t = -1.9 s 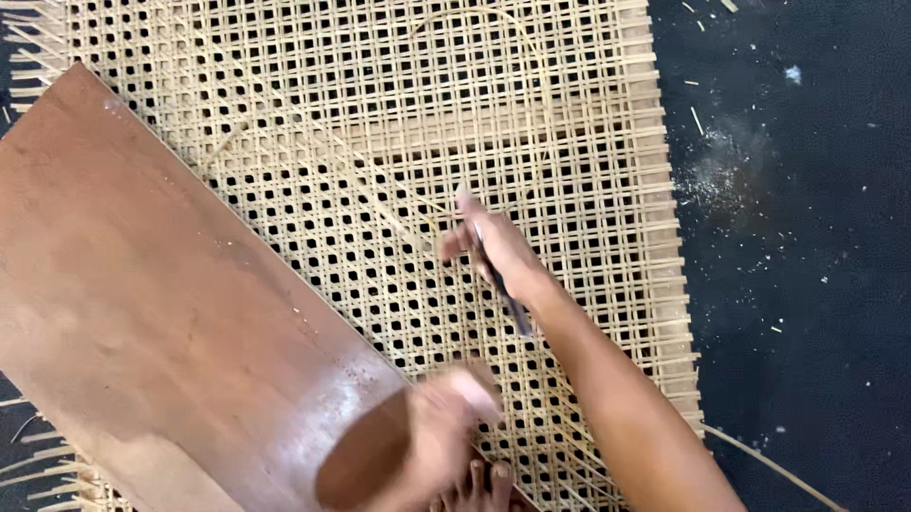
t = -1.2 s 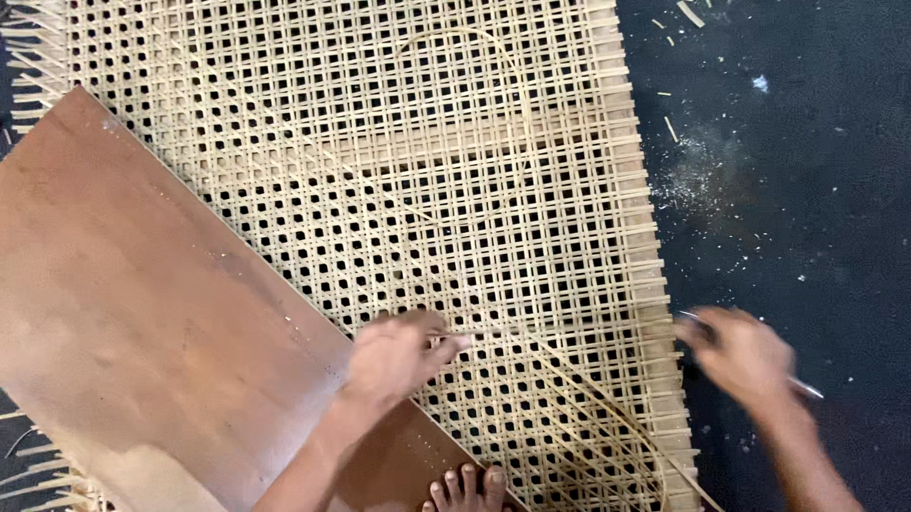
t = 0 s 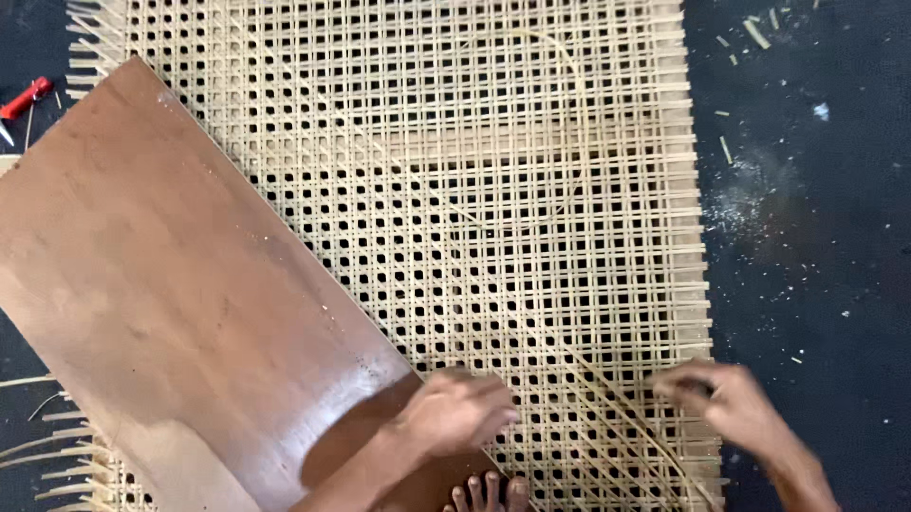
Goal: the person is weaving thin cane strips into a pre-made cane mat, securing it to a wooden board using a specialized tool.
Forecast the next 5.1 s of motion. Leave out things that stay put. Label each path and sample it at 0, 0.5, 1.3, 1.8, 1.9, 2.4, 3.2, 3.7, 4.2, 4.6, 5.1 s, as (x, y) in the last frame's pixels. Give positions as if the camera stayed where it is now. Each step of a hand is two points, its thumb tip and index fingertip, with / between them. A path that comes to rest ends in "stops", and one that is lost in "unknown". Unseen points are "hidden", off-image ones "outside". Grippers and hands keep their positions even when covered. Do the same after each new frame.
metal weaving tool: (697, 387) (490, 265) (559, 229) (530, 250) (501, 233) (575, 271) (545, 266) (563, 295) (600, 294) (585, 279) (557, 300)
thin cane strip: (584, 391) (300, 286) (295, 248) (419, 193) (439, 214) (420, 228) (403, 220) (508, 270) (448, 202) (446, 208) (447, 210)
left hand: (517, 405)/(501, 410) (454, 284)/(455, 279) (423, 242)/(422, 250) (453, 246)/(450, 241) (449, 241)/(452, 244) (443, 259)/(444, 269) (470, 257)/(462, 254) (456, 278)/(473, 279) (472, 281)/(468, 292) (490, 274)/(492, 284) (502, 272)/(506, 267)
right hand: (663, 392)/(650, 384) (473, 282)/(473, 296) (491, 234)/(482, 228) (483, 238)/(492, 242) (487, 252)/(499, 261) (515, 258)/(528, 252) (499, 258)/(508, 248) (547, 313)/(549, 320) (541, 292)/(538, 278) (531, 280)/(531, 270) (514, 281)/(517, 282)

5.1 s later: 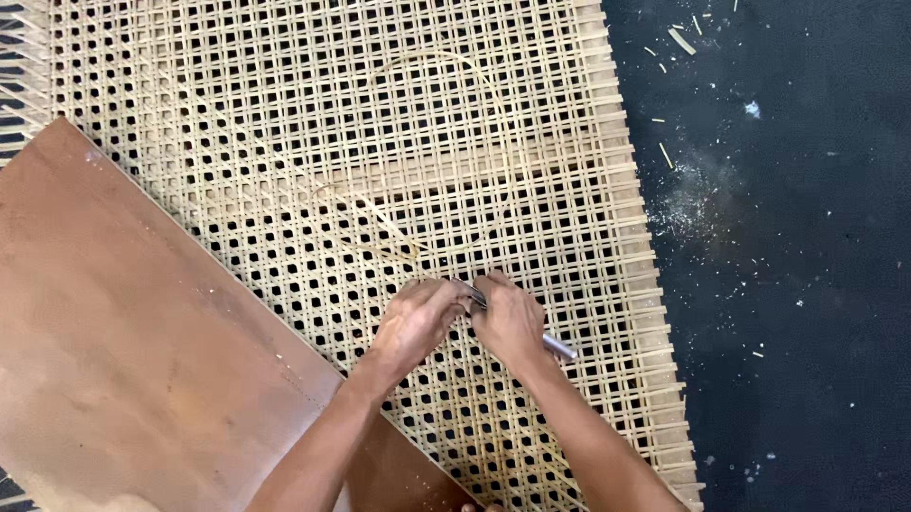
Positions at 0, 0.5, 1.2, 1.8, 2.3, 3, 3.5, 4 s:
metal weaving tool: (520, 323) (585, 377) (527, 340) outside (624, 412) (569, 314) (590, 319) (585, 307)
thin cane strip: (399, 245) (453, 299) (432, 262) (666, 483) (526, 401) (383, 304) (418, 292) (415, 287)
left hand: (459, 303)/(462, 297) (409, 281)/(406, 275) (442, 250)/(429, 207) (540, 371)/(540, 357) outside/(483, 504) (448, 332)/(440, 343) (444, 328)/(446, 338) (447, 324)/(446, 330)
right hand: (475, 308)/(478, 308) (557, 365)/(553, 379) (477, 320)/(481, 326) outside (563, 391)/(572, 400) (504, 321)/(498, 302) (523, 318)/(517, 313) (518, 313)/(512, 306)

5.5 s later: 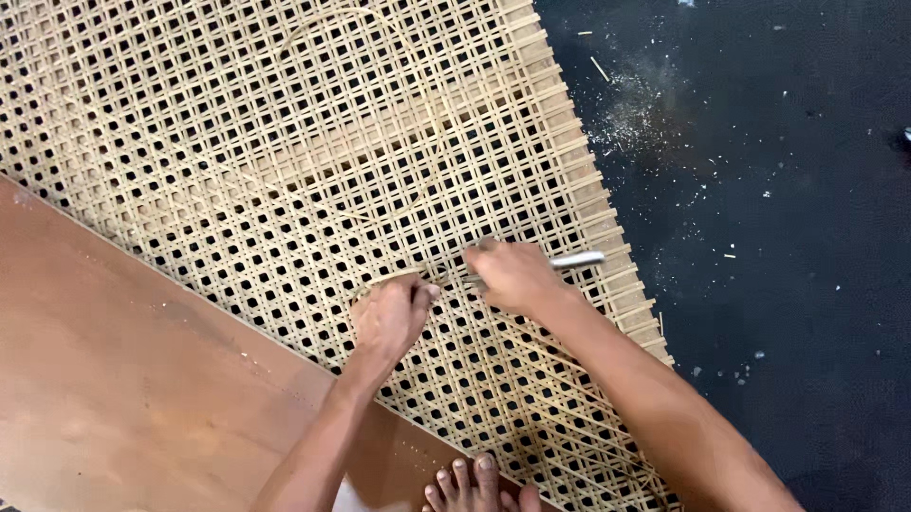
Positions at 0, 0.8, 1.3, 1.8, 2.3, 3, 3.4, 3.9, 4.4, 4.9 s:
metal weaving tool: (544, 263) (529, 320) (587, 300) (584, 302) (538, 305) (581, 286) (543, 304) (783, 468) (822, 402) (571, 299)
thin cane strip: (399, 276) (488, 307) (418, 261) (412, 256) (416, 256) (455, 281) (425, 261) (592, 371) (580, 353) (580, 353)
thin cane strip: (410, 54) (410, 54) (410, 54) (410, 54) (410, 54) (410, 54) (410, 54) (410, 54) (419, 64) (500, 302)
left hand: (426, 299)/(428, 309) (447, 315)/(460, 312) (457, 317)/(460, 303) (470, 310)/(467, 298) (474, 315)/(470, 295) (388, 282)/(359, 266) (438, 280)/(418, 224) (479, 328)/(463, 298) (412, 235)/(428, 208) (447, 328)/(461, 311)
right hand: (484, 285)/(478, 276) (525, 336)/(529, 343) (520, 303)/(513, 290) (524, 305)/(524, 295) (489, 300)/(500, 291) (553, 292)/(553, 299) (485, 303)/(496, 313) (694, 439)/(682, 423) (710, 378)/(708, 358) (545, 316)/(542, 317)

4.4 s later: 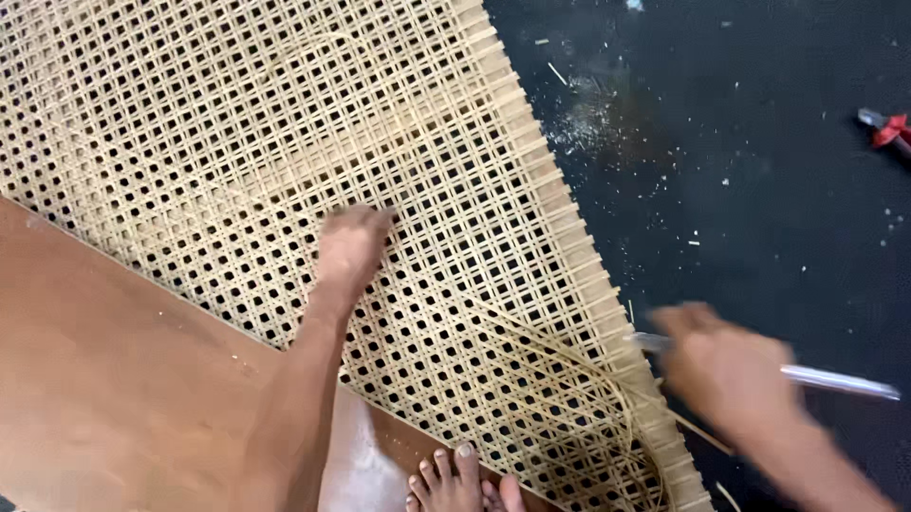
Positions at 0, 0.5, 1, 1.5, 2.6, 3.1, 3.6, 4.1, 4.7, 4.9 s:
metal weaving tool: (769, 368) (530, 285) (375, 252) (422, 207) (377, 225) (443, 219) (432, 218) (382, 213) (466, 249) (469, 231)
thin cane strip: (387, 78) (472, 297) (218, 349) (177, 323) (303, 217) (294, 235) (297, 238) (308, 232) (306, 200) (300, 192)
left hand: (382, 234)/(397, 209) (413, 317)/(428, 301) (333, 280)/(333, 271) (285, 260)/(289, 262) (332, 252)/(345, 244) (310, 259)/(310, 265) (323, 248)/(328, 258) (223, 265)/(232, 263) (356, 263)/(357, 248) (343, 260)/(342, 253)
right hand: (667, 353)/(665, 335) (505, 302)/(505, 303) (365, 278)/(368, 277) (366, 227)/(360, 217) (367, 251)/(369, 258) (385, 235)/(380, 227) (377, 233)/(381, 223) (390, 240)/(391, 231) (413, 242)/(422, 236) (413, 252)/(408, 237)

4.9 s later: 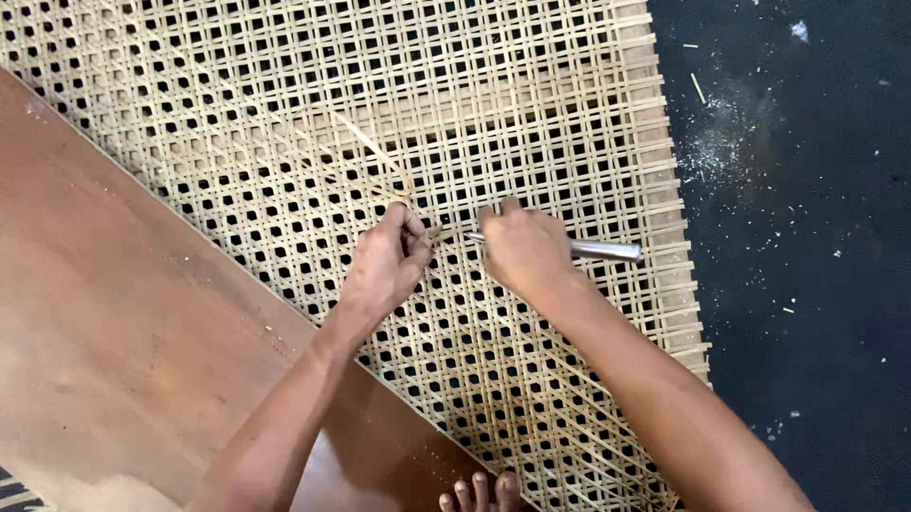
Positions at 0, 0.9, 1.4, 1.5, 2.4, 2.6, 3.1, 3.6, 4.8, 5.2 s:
metal weaving tool: (567, 247) (567, 246) (550, 291) (568, 290) (737, 457) outside (652, 358) (595, 266) (630, 297) (604, 263)
thin cane strip: (377, 154) (385, 153) (477, 255) (489, 257) (586, 348) (630, 392) (542, 351) (403, 266) (479, 268) (483, 266)
left hand: (427, 252)/(428, 244) (451, 244)/(449, 229) (425, 232)/(418, 211) (407, 227)/(387, 209) (473, 224)/(429, 200) (542, 311)/(531, 283) (545, 385)/(501, 331) (437, 284)/(441, 299) (477, 289)/(468, 302) (473, 287)/(468, 297)
right hand: (496, 256)/(492, 236) (494, 251)/(505, 231) (531, 300)/(533, 309) (543, 306)/(544, 311) (661, 423)/(658, 405) outside (588, 349)/(579, 343) (524, 275)/(517, 253) (559, 283)/(559, 275) (537, 275)/(526, 267)

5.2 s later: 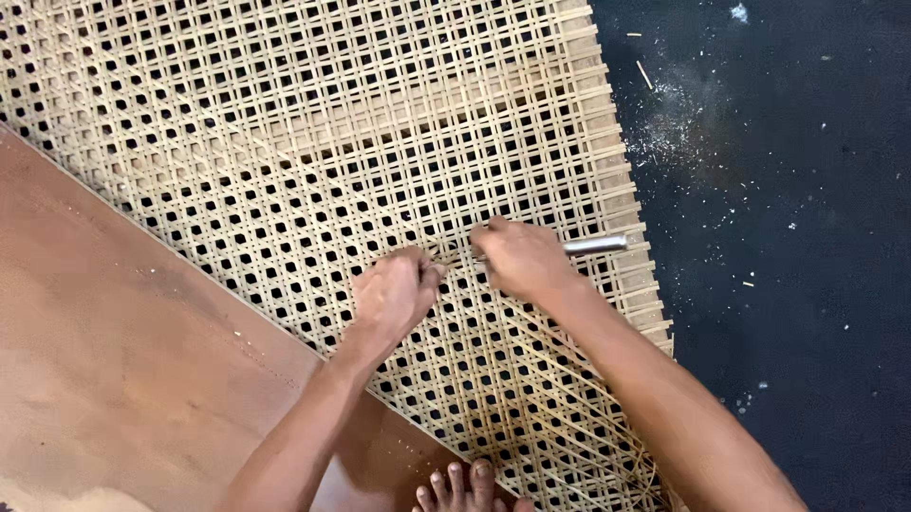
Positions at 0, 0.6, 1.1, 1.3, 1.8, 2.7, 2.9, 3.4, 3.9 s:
metal weaving tool: (558, 247) (572, 296) (615, 328) (603, 292) (585, 270) (588, 329) (608, 334) (557, 298) (768, 467)
thin cane strip: (441, 257) (417, 247) (442, 246) (434, 237) (434, 237) (512, 297) (524, 301) (466, 260) (610, 374)
left hand: (432, 279)/(429, 289) (334, 272)/(355, 261) (473, 304)/(486, 300) (453, 295)/(456, 290) (457, 294)/(459, 294) (482, 269)/(483, 245) (454, 278)/(447, 266) (446, 243)/(451, 212) (498, 323)/(475, 269)
right hand: (494, 264)/(485, 256) (519, 286)/(527, 278) (544, 312)/(552, 311) (537, 294)/(534, 281) (523, 286)/(517, 275) (534, 310)/(537, 312) (587, 338)/(581, 350) (508, 296)/(511, 293) (691, 429)/(708, 428)

